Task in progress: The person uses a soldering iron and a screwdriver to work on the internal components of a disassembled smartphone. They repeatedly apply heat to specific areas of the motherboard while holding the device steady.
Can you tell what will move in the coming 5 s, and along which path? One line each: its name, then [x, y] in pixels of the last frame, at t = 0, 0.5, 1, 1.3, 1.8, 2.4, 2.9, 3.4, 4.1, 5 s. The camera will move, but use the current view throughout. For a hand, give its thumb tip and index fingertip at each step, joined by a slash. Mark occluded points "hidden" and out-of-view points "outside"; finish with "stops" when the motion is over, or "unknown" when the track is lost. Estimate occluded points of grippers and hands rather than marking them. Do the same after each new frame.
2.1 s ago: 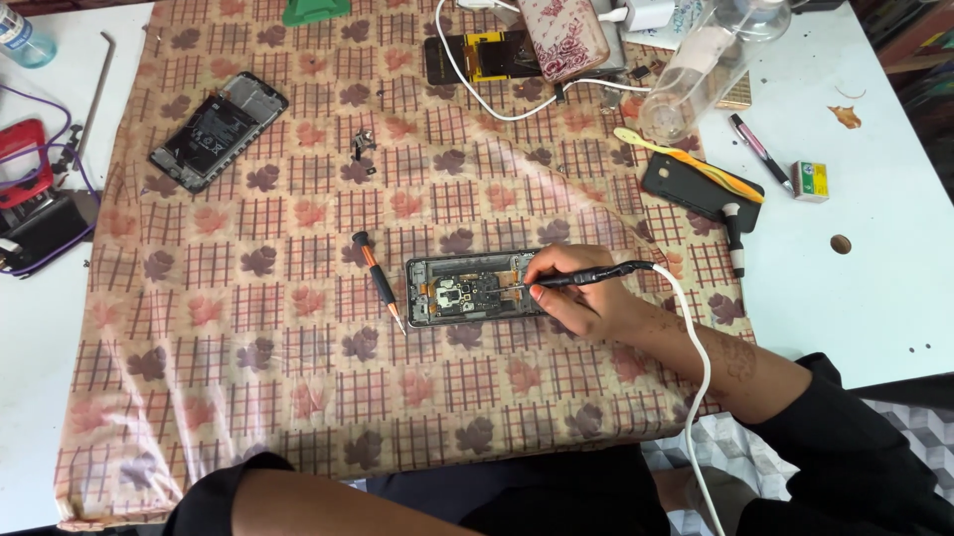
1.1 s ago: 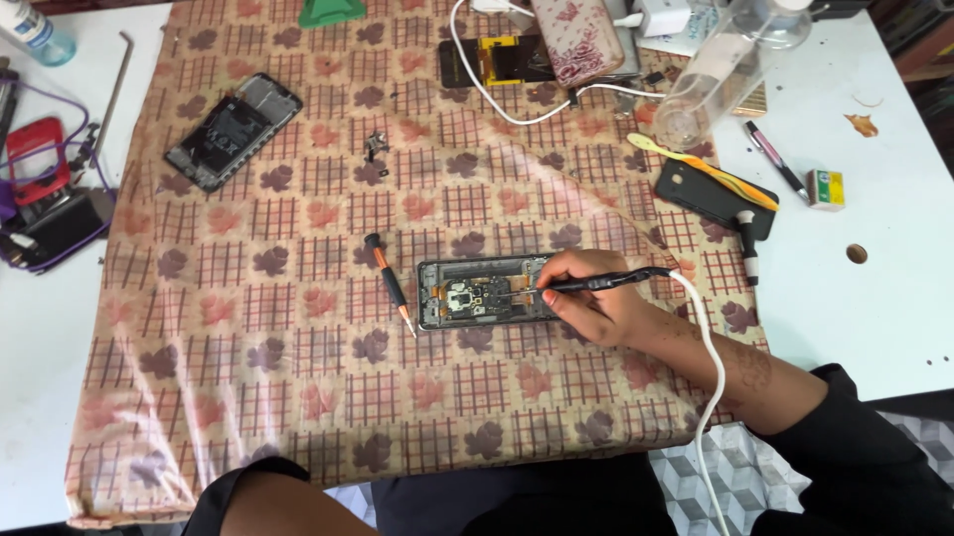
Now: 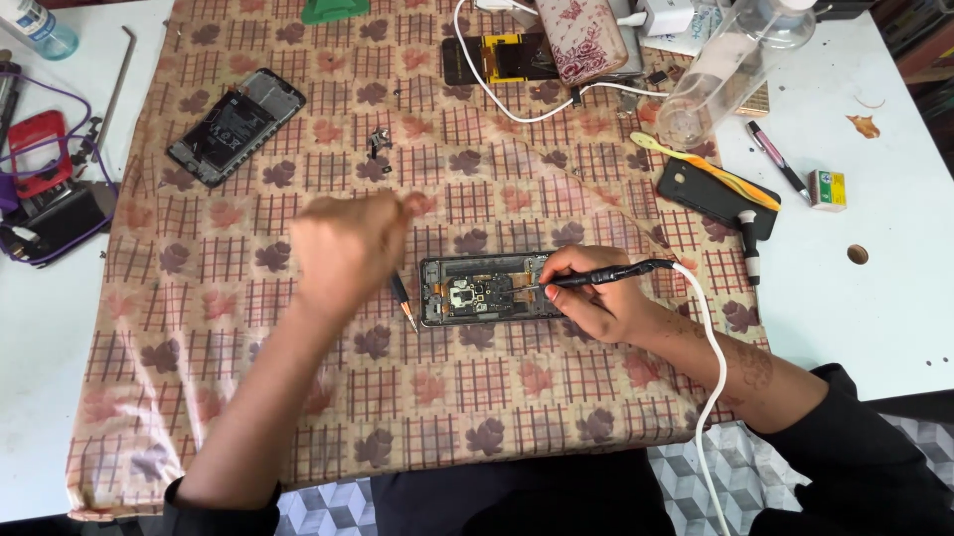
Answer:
black and orange screwdriver: [400, 289] [388, 283] [400, 225] [417, 239] [426, 254] [430, 258] [447, 259] [445, 272] stops
left hand: [409, 201]/[391, 231] [395, 270]/[353, 283] [394, 230]/[396, 227] [420, 256]/[416, 243] [440, 274]/[426, 268] [439, 277]/[436, 265] [450, 273]/[449, 249] [463, 279]/[429, 248] [443, 288]/[408, 256] [438, 284]/[408, 249]

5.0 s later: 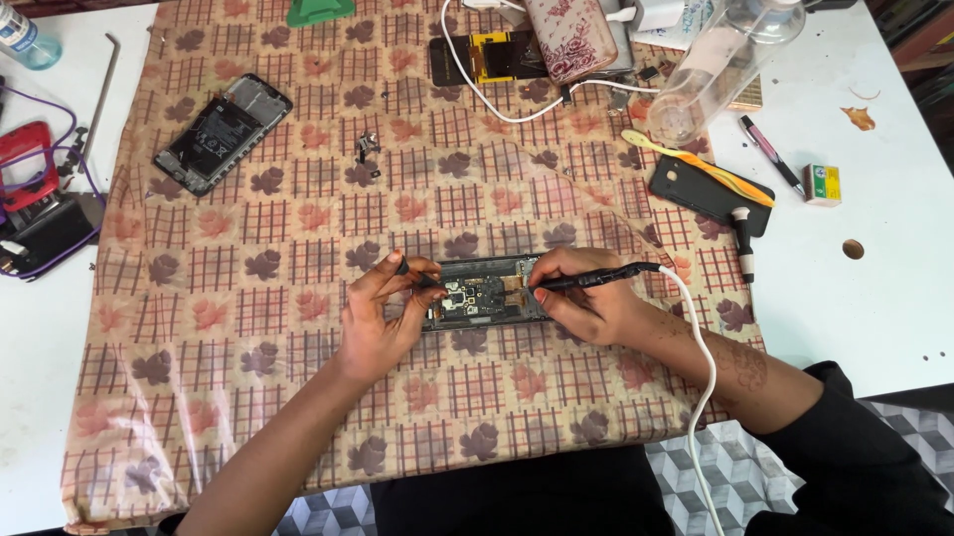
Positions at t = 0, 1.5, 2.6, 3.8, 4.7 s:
black soldering iron with white cord: [590, 277] [595, 255] stops

